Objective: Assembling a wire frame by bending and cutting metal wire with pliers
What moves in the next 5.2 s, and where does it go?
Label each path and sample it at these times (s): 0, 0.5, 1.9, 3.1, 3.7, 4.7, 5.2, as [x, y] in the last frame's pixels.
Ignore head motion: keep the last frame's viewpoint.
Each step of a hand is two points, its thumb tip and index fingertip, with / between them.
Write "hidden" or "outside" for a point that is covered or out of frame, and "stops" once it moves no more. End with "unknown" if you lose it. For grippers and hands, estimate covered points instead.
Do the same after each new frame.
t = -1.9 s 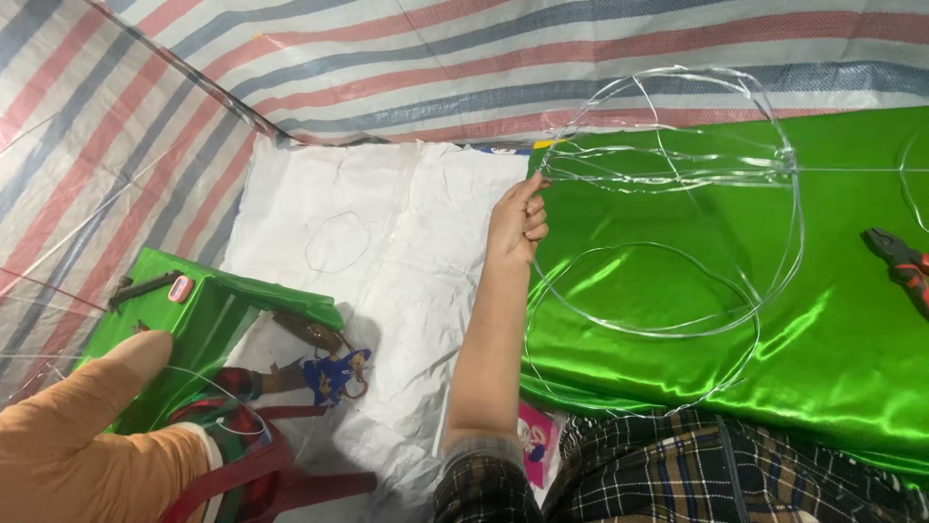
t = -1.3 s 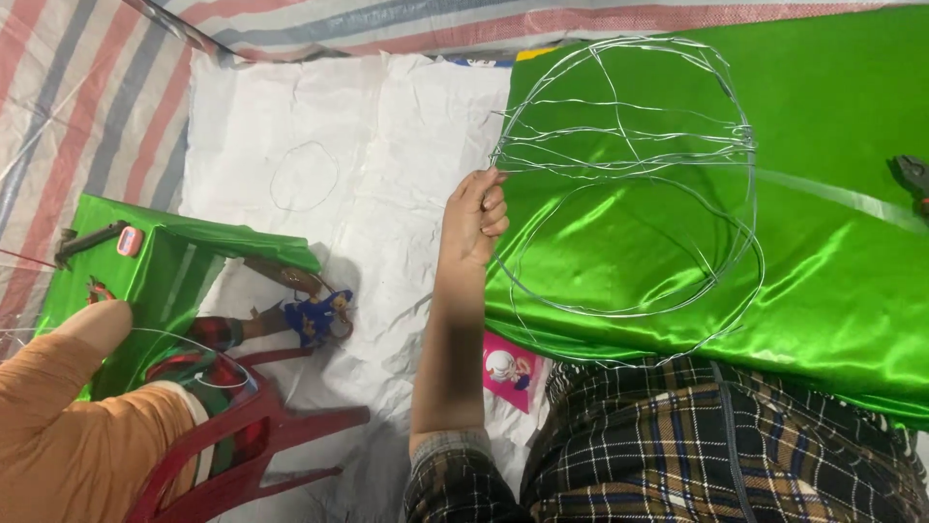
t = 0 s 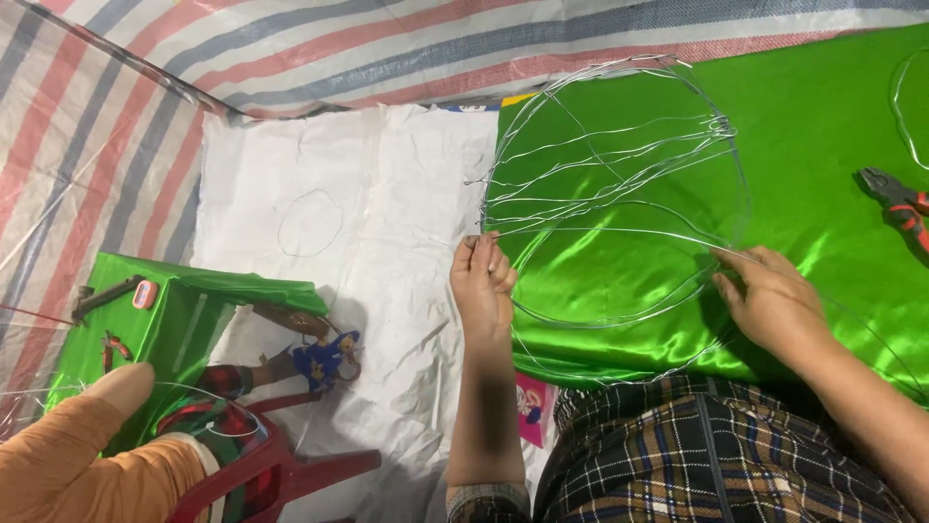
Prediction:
round silver wire frame: [613, 186] [631, 160] [605, 227] [628, 252] [644, 245] stops
left hand: [486, 238]/[493, 237] [484, 229]/[498, 227] [477, 256]/[480, 260] [513, 268]/[508, 264] [523, 260]/[520, 256] [601, 272]/[591, 259] [623, 268]/[615, 262]
right hand: [717, 280]/[718, 250] [674, 313]/[672, 288] [764, 245]/[758, 190] [753, 263]/[741, 233] [767, 263]/[761, 256] [782, 266]/[796, 284] [785, 267]/[789, 286]

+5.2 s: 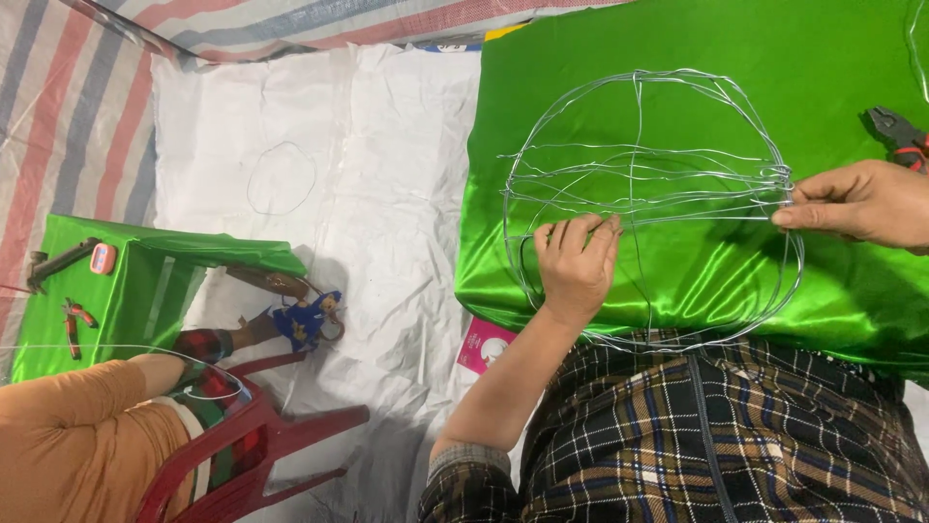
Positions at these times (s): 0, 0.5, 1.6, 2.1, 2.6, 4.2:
round silver wire frame: [646, 203] [645, 204] [657, 204] [663, 199] [662, 199] [720, 188]
red and black pliers: [903, 139] [903, 139] hidden hidden hidden [860, 210]
left hand: [619, 225]/[611, 218] [633, 229]/[617, 221] [650, 227]/[653, 212] [516, 229]/[526, 225] [518, 229]/[528, 226] [560, 209]/[574, 204]
right hand: [787, 221]/[788, 240] [779, 222]/[783, 239] [789, 232]/[787, 231] [799, 244]/[787, 228] [795, 294]/[776, 258] [875, 229]/[835, 219]

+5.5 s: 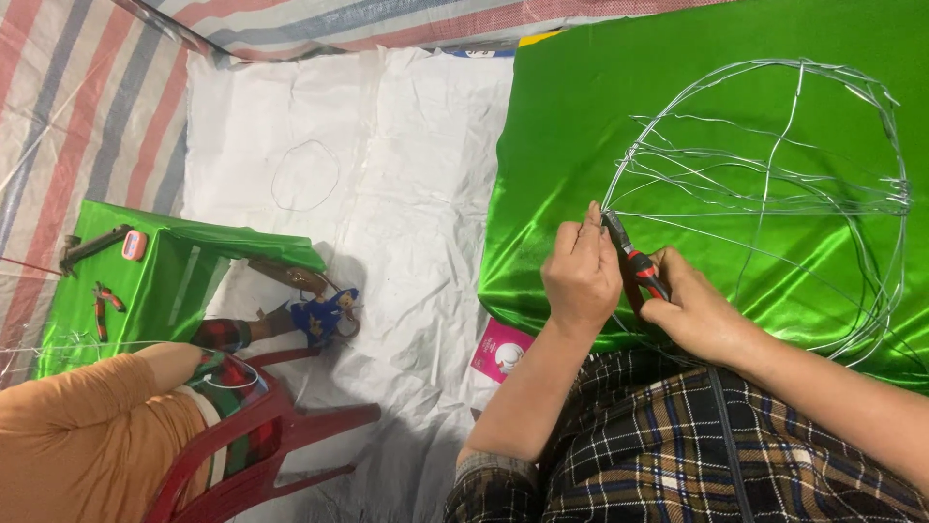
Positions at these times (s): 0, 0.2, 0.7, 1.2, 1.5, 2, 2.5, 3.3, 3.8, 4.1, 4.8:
left hand: [597, 230]/[596, 205] [597, 233]/[593, 208] [599, 234]/[595, 208] [604, 239]/[604, 219] [604, 240]/[605, 222] [602, 236]/[602, 211] [602, 237]/[602, 212] [605, 236]/[605, 214] [604, 236]/[603, 221] [606, 235]/[603, 229] [606, 241]/[606, 245]
right hand: [649, 313]/[647, 281] [645, 308]/[645, 277] [640, 304]/[641, 273] [627, 299]/[623, 253] [629, 302]/[623, 255] [631, 305]/[623, 246] [635, 304]/[628, 245] [636, 301]/[632, 242] [635, 303]/[633, 245] [637, 298]/[635, 236] [636, 304]/[632, 247]

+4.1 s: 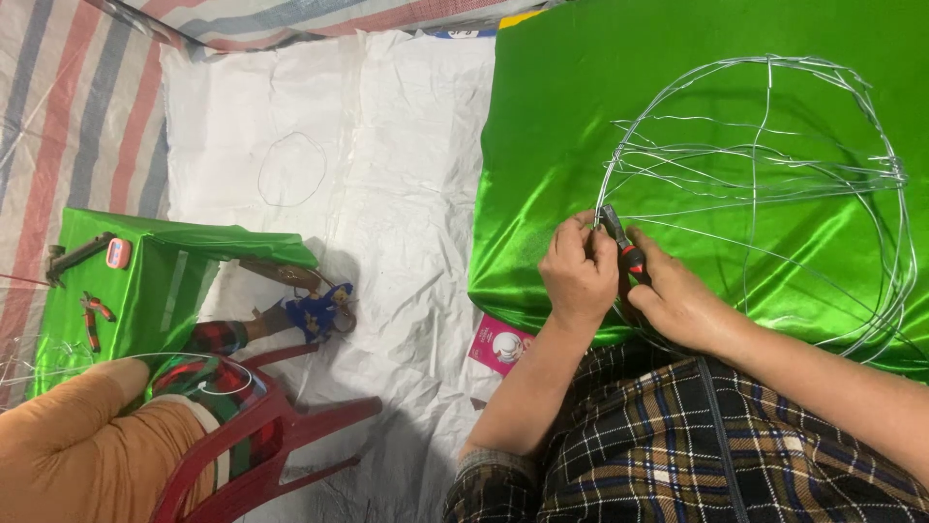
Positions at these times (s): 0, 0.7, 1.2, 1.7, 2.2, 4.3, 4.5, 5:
round silver wire frame: [755, 206] [755, 213] [750, 210] [746, 215] [731, 222] hidden [722, 105] [790, 147]
red and black pliers: [629, 254] [627, 258] [633, 260] [629, 260] [645, 276] hidden outside outside
right hand: [629, 291]/[626, 226] [628, 296]/[623, 237] [634, 300]/[627, 235] [639, 300]/[628, 234] [667, 315]/[632, 280] unknown

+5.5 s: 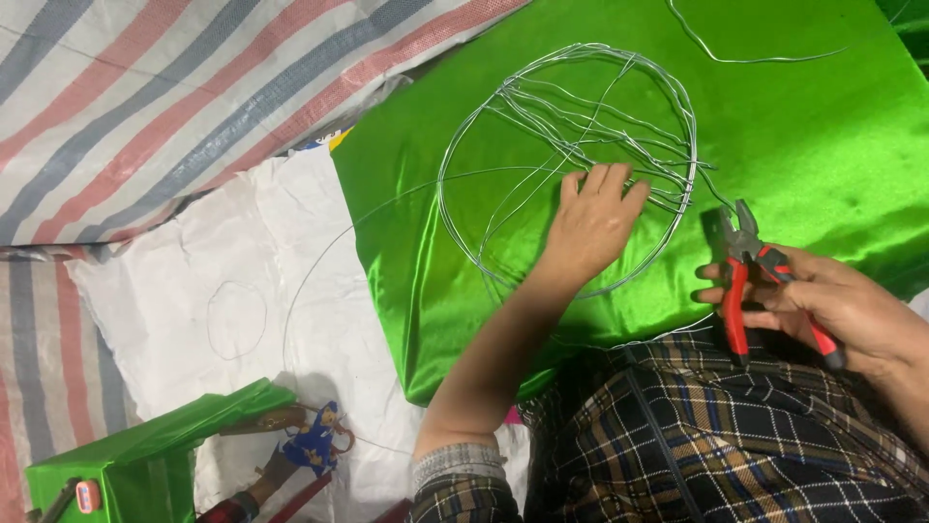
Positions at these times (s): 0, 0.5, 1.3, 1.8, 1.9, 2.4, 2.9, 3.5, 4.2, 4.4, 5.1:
round silver wire frame: [569, 170] [556, 181] [561, 234] [564, 236] [565, 238] [567, 259] [566, 267] [565, 266] [564, 261] [571, 230] [595, 227]
red and black pliers: [758, 276] [741, 275] [704, 252] [712, 243] [714, 242] [743, 234] [721, 225] [720, 221] [728, 213] [733, 204] [777, 143]
left hand: [613, 207]/[639, 183] [606, 174]/[616, 179] [582, 178]/[585, 190] [622, 174]/[620, 183] [633, 179]/[627, 184] [659, 203]/[634, 215] [664, 215]/[639, 227] [671, 221]/[644, 237] [674, 224]/[648, 238] [653, 245]/[636, 208] [521, 284]/[528, 273]
right hand: [758, 294]/[720, 265] [739, 296]/[703, 262] [682, 268]/[663, 222] [697, 266]/[678, 217] [699, 264]/[682, 214] [729, 254]/[708, 200] [723, 260]/[702, 198] [742, 257]/[708, 199] [758, 251]/[723, 201] [753, 243]/[730, 193] [798, 177]/[773, 129]

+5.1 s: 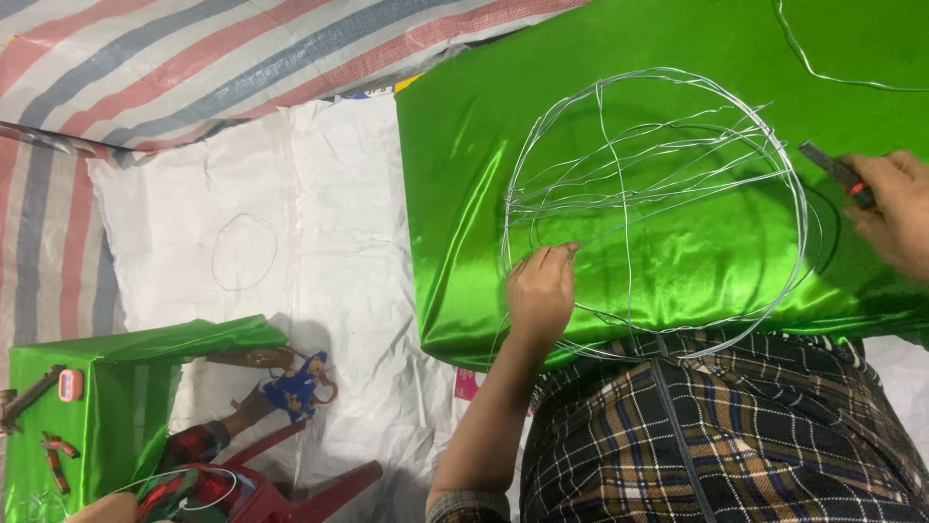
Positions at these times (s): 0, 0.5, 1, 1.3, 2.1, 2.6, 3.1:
round silver wire frame: [655, 212] [659, 213] [675, 192] [694, 183] [750, 137] [723, 181] [718, 184]
red and black pliers: [842, 174] [886, 136] [902, 152] stops
left hand: [566, 255]/[576, 246] [579, 256]/[579, 253] [582, 263]/[586, 254] [589, 279]/[602, 250] [585, 274]/[600, 272] [583, 281]/[601, 273] [577, 284]/[597, 277]
right hand: [854, 212]/[841, 159] [884, 166]/[907, 103] [846, 177]/[823, 179] [878, 159]/[855, 172] outside [725, 228]/[757, 180] [737, 216]/[768, 178]

